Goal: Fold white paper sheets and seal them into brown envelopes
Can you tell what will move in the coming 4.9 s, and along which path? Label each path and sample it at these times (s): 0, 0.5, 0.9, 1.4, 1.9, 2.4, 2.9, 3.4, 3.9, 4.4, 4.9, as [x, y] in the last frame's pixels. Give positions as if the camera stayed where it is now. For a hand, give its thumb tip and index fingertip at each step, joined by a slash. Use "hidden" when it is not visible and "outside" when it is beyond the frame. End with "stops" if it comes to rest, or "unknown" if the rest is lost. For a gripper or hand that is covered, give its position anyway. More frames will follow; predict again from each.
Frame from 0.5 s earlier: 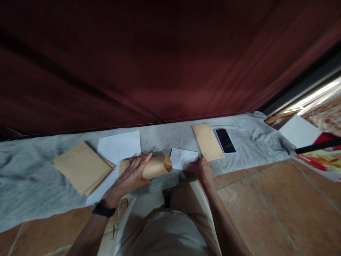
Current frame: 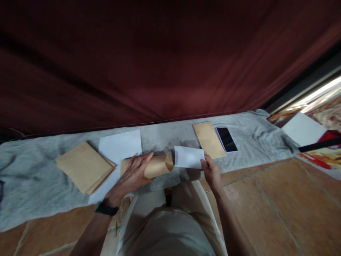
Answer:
brown paper envelope: [149, 167] [149, 168] [150, 169] [151, 170] [154, 169] [155, 169] [155, 168] [157, 168] [160, 167] [162, 167] [163, 167]
folded white paper sheet: [189, 158] [190, 168] [192, 171] [190, 169] [187, 169] [184, 168] [188, 167] [185, 166] stops
left hand: [149, 177]/[153, 154] [150, 178]/[155, 156] [150, 178]/[156, 158] [152, 179]/[158, 159] [154, 179]/[159, 158] [156, 181]/[161, 158] [155, 180]/[161, 156] [158, 181]/[161, 154] [161, 178]/[164, 155] [162, 179]/[166, 156] [162, 180]/[167, 157]
right hand: [202, 161]/[200, 159] [204, 167]/[197, 163] [205, 165]/[198, 163] [200, 165]/[197, 166] [195, 167]/[199, 177] [190, 165]/[194, 175] [194, 167]/[195, 171] [188, 165]/[187, 170] [185, 166]/[183, 170] [180, 167]/[179, 176] [180, 168]/[182, 176]

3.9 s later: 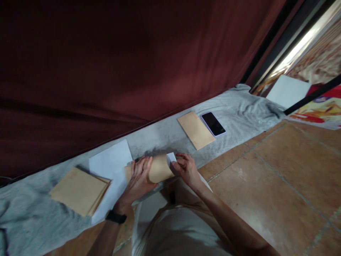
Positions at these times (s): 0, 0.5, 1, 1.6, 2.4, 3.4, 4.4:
brown paper envelope: [151, 171] [153, 170] [154, 170] [150, 164] [152, 159] [155, 159] [157, 153]
left hand: [156, 181]/[152, 158] [157, 181]/[154, 159] [157, 182]/[155, 159] [158, 179]/[161, 179] [161, 171]/[159, 170] [163, 173]/[162, 172] [162, 170]/[157, 164]
right hand: [173, 163]/[174, 168] [171, 165]/[173, 173] [172, 166]/[175, 173] [171, 163]/[172, 171] [168, 165]/[169, 169] [167, 166]/[168, 166] [167, 171]/[169, 171]

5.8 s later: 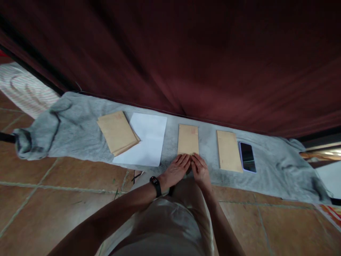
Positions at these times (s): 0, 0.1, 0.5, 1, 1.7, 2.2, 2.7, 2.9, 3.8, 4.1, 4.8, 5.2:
brown paper envelope: [188, 142] [188, 140] [188, 141] [188, 143] [189, 142] [189, 142] [190, 142] [190, 142] [189, 143] [193, 139] [198, 145] [223, 144]
left hand: [184, 168]/[190, 162] [185, 169]/[190, 162] [186, 173]/[191, 162] [186, 171]/[191, 162] [184, 164]/[188, 161] [182, 167]/[189, 163] [183, 173]/[188, 162] [182, 175]/[185, 162] [183, 159]/[178, 149] [197, 157]/[192, 148] [195, 164]/[190, 160] [217, 162]/[213, 159]
right hand: [192, 164]/[190, 156] [191, 163]/[189, 155] [191, 152]/[188, 145] [194, 140]/[191, 134] [198, 166]/[194, 161] [198, 162]/[195, 159] [187, 173]/[188, 162] [191, 172]/[191, 161] [183, 169]/[186, 159] [194, 161]/[194, 155] [210, 161]/[205, 167] [236, 164]/[227, 169]

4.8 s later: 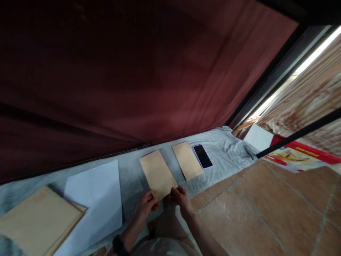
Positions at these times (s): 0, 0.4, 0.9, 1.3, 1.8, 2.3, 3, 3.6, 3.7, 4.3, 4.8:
brown paper envelope: [158, 174] [177, 162] [187, 159] stops
left hand: [161, 198]/[157, 195] [178, 182]/[176, 181] [188, 176]/[185, 174] [188, 176]/[185, 175] [190, 177]/[186, 176] [189, 178]/[185, 176] [180, 167]/[179, 164] [193, 160]/[192, 151] [193, 160]/[192, 151] [192, 167]/[192, 155] [186, 188]/[188, 174]
right hand: [171, 187]/[173, 192] [192, 175]/[190, 182] [199, 170]/[199, 177] [200, 169]/[198, 175] [203, 170]/[202, 175] [203, 170]/[202, 171] [203, 170]/[201, 171] [203, 169]/[200, 171] [202, 169]/[200, 171] [203, 169]/[201, 171] [204, 171]/[203, 170]

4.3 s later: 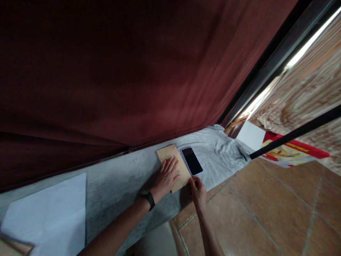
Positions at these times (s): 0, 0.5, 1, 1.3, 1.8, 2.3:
left hand: [180, 176]/[180, 162] [172, 203]/[174, 186] [77, 248]/[62, 233] outside outside unknown
right hand: [192, 178]/[190, 179] [193, 180]/[193, 178] [165, 211]/[160, 205] [142, 219]/[137, 213] stops

